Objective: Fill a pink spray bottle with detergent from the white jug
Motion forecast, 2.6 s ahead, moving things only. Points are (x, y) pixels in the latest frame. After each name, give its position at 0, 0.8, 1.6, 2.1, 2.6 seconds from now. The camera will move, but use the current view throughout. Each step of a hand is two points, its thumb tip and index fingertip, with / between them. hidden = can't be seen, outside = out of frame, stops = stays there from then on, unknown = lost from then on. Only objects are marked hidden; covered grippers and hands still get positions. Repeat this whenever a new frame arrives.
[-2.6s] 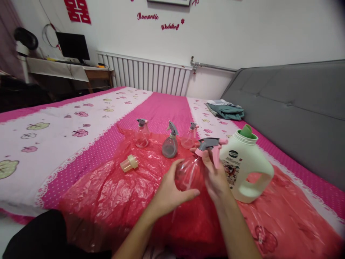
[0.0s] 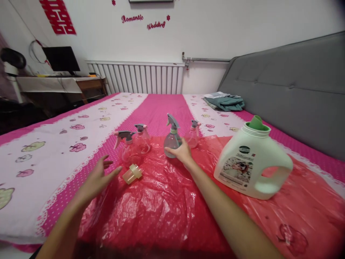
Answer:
dark green translucent bottle: (172, 145) (197, 229) (218, 208) (205, 202) (200, 195)
grey and green spray head: (172, 122) (180, 197) (213, 186) (209, 175) (170, 131)
left hand: (122, 165)/(110, 154) (191, 206)/(187, 203) (205, 210)/(209, 188) (209, 184)/(200, 179) (186, 132)/(175, 133)

